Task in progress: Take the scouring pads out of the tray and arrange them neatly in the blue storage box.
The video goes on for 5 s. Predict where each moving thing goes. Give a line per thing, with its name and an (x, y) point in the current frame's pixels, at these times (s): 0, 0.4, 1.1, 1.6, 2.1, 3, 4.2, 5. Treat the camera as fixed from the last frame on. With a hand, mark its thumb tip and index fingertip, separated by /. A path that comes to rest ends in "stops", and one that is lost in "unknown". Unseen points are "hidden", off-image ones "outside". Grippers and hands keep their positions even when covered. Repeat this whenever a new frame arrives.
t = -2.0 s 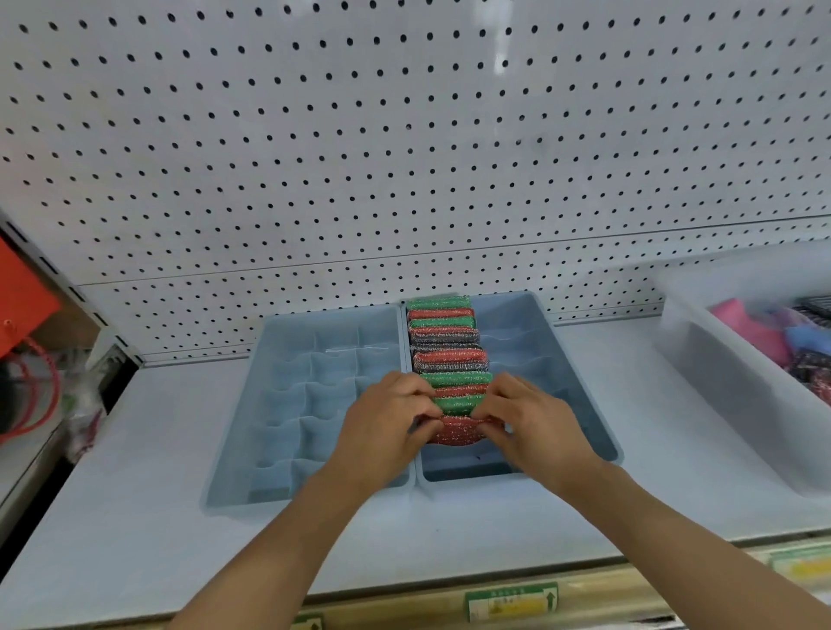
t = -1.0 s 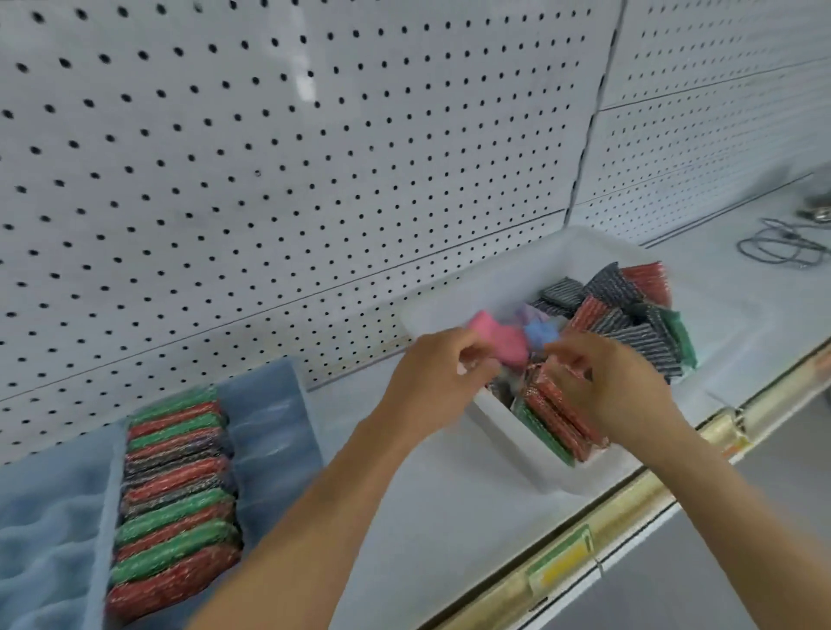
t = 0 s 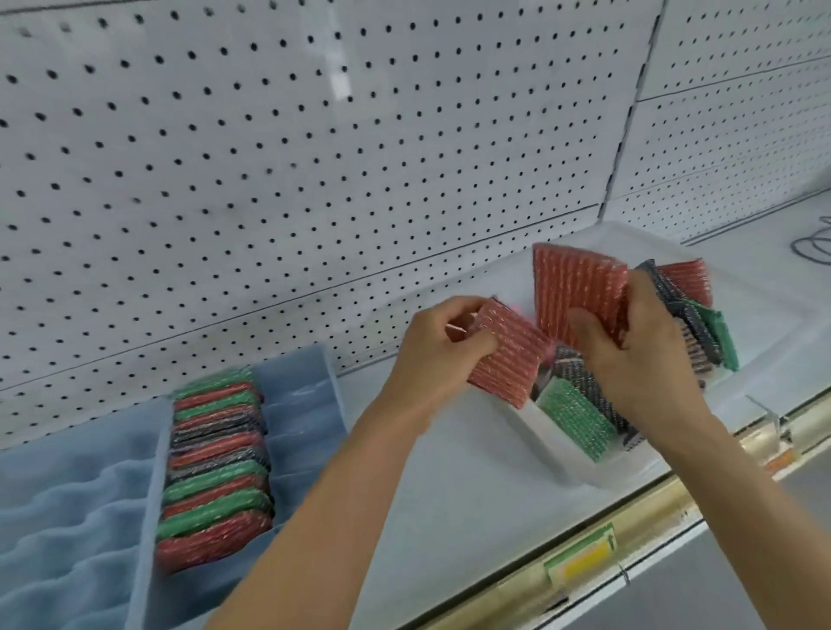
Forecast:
red scouring pad: (578, 294) (298, 387) (188, 580) (222, 551) stops
red scouring pad: (506, 352) (205, 483) (8, 555) (91, 549) (182, 599) (219, 578) (228, 568) (228, 568)
green scouring pad: (575, 417) (575, 417) hidden hidden hidden hidden (571, 409) (138, 573)
left hand: (491, 336)/(503, 305) (191, 464)/(186, 425) outside (50, 551)/(44, 517) (142, 582)/(164, 539) (181, 601)/(184, 589) (290, 494)/(294, 459) (177, 581)/(185, 547)
right hand: (574, 309)/(594, 299) (308, 407)/(310, 392) (195, 568)/(205, 553) (121, 502)/(149, 455) (217, 584)/(210, 560) (249, 563)/(243, 555) (568, 435)/(590, 419) (222, 539)/(185, 538)

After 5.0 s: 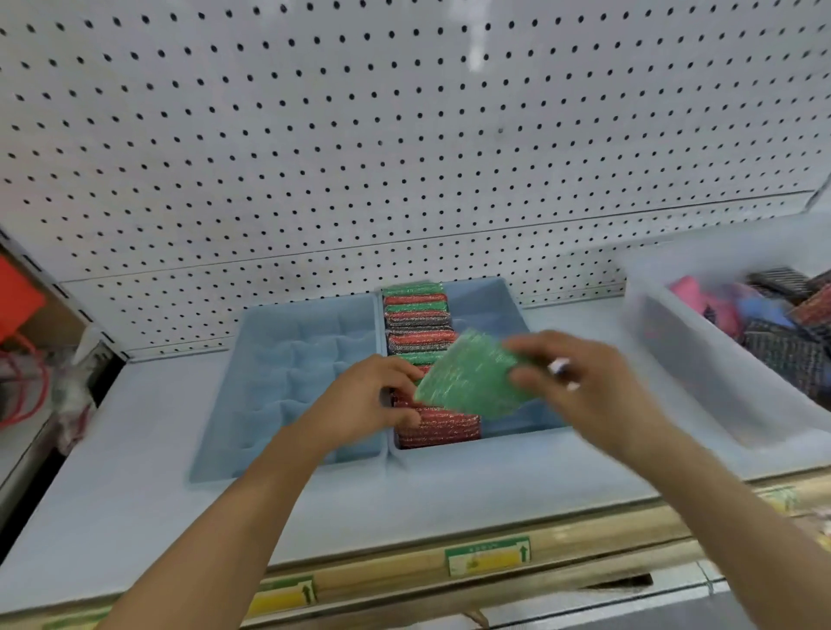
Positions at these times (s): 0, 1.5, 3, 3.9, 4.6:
green scouring pad: (473, 375) (451, 434) (460, 433) stops
dark gray scouring pad: hidden hidden (729, 343) (551, 254) (485, 291)
dark gray scouring pad: hidden hidden (785, 364) (744, 236) (535, 265)
left hand: (421, 417)/(424, 396) (439, 427)/(437, 413) (753, 308)/(724, 283) (533, 254)/(538, 237) (473, 294)/(477, 287)
right hand: (510, 377)/(500, 362) (472, 428)/(477, 436) (787, 353)/(779, 327) (767, 234)/(781, 220) (559, 273)/(566, 258)

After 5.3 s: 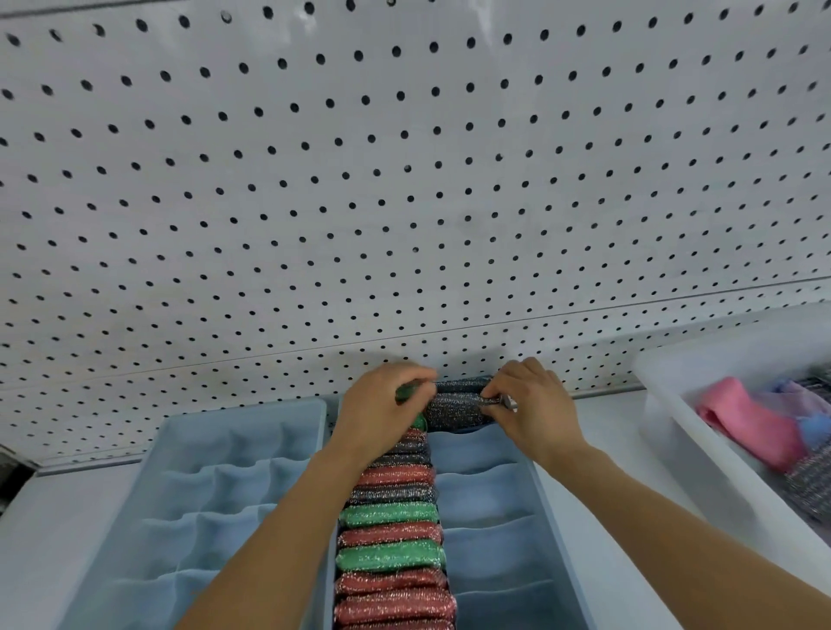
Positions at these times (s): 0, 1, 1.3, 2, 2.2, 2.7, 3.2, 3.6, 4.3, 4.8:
dark gray scouring pad: (813, 483) (813, 483) outside (659, 393) (503, 386) (479, 404) (479, 408) (463, 409) stops
dark gray scouring pad: hidden hidden outside outside (800, 406) (727, 401) (593, 397) (455, 434) (469, 424) (469, 424)
left hand: (435, 386)/(440, 373) outside outside (673, 388)/(660, 364) (494, 382)/(490, 348) (460, 401)/(477, 382) (455, 408)/(470, 369) (416, 427)/(431, 393) (554, 422)/(552, 383) outside
right hand: (485, 416)/(488, 401) outside outside outside (820, 403)/outside (748, 399)/(765, 398) (610, 405)/(622, 396) (484, 458)/(482, 440) (626, 436)/(621, 393) outside

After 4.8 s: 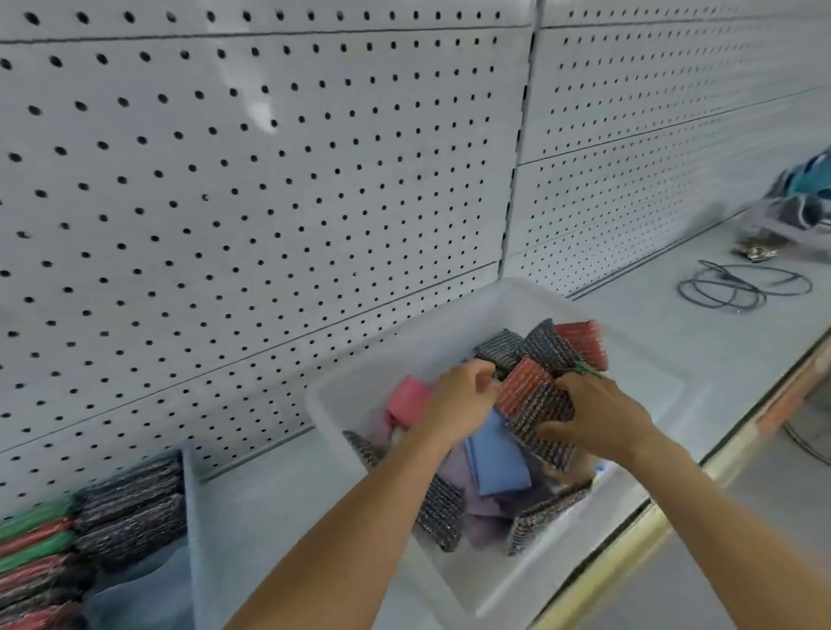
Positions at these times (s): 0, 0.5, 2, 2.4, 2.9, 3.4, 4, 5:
red scouring pad: (521, 387) (499, 368) outside outside outside outside outside (136, 526)
dark gray scouring pad: (545, 422) (541, 425) (140, 496) (109, 530) (106, 553) (123, 560) (133, 555) (133, 555)
left hand: (498, 385)/(499, 378) (489, 372)/(484, 365) (107, 532)/(118, 522) (90, 542)/(95, 529) (74, 536)/(84, 544) (101, 568)/(99, 532) (96, 550)/(105, 540) (570, 392)/(571, 357)
right hand: (537, 427)/(560, 399) (538, 413)/(569, 415) (202, 492)/(187, 487) (137, 541)/(123, 533) (175, 524)/(146, 536) (177, 538)/(158, 545) (156, 535)/(157, 513) (608, 402)/(600, 366)

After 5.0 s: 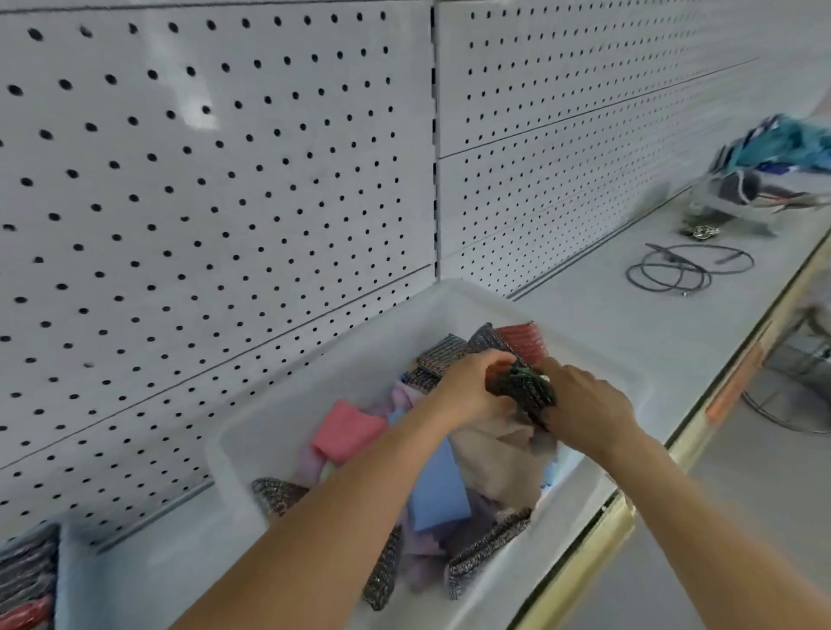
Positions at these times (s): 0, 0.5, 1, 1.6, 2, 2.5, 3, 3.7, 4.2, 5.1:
dark gray scouring pad: (522, 388) (473, 401) (320, 441) (96, 543) outside outside outside outside stops
green scouring pad: (525, 372) (491, 392) (476, 406) (356, 422) (91, 547) outside outside outside outside outside
left hand: (511, 405)/(512, 365) (461, 405)/(450, 387) (289, 448)/(282, 441) (29, 573)/(5, 535) outside outside outside outside outside outside
right hand: (550, 413)/(542, 373) (510, 381)/(507, 387) (462, 437)/(501, 399) (366, 414)/(395, 429) (130, 544)/(132, 558) outside outside outside outside outside

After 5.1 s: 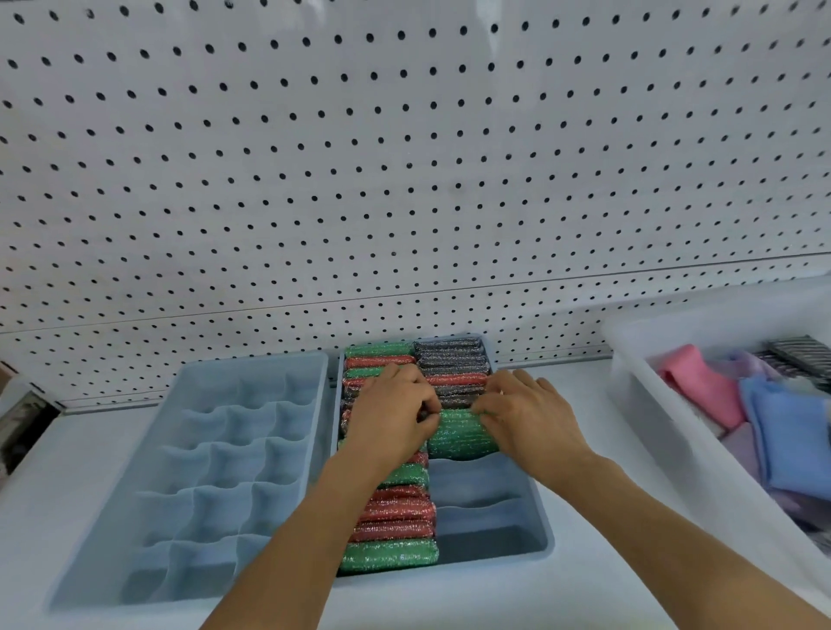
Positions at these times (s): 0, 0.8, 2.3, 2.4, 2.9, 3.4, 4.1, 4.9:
green scouring pad: (461, 434) hidden (476, 422) stops
dark gray scouring pad: (802, 356) outside (520, 340) (495, 379) (480, 433) (475, 441) (458, 437) (458, 437)
dark gray scouring pad: hidden outside (689, 342) (639, 345) (597, 372) (541, 408) (460, 467) (462, 463)
dark gray scouring pad: outside outside outside outside outside outside outside (797, 528)
left hand: (445, 410)/(444, 404) (830, 344)/(819, 337) (504, 348)/(501, 328) (477, 386)/(480, 364) (465, 428)/(469, 408) (458, 440)/(460, 431) (437, 418)/(449, 411) (754, 456)/(752, 431)
right hand: (487, 435)/(482, 422) outside (717, 361)/(726, 360) (660, 365)/(675, 359) (614, 389)/(630, 390) (558, 429)/(564, 407) (506, 494)/(494, 473) outside

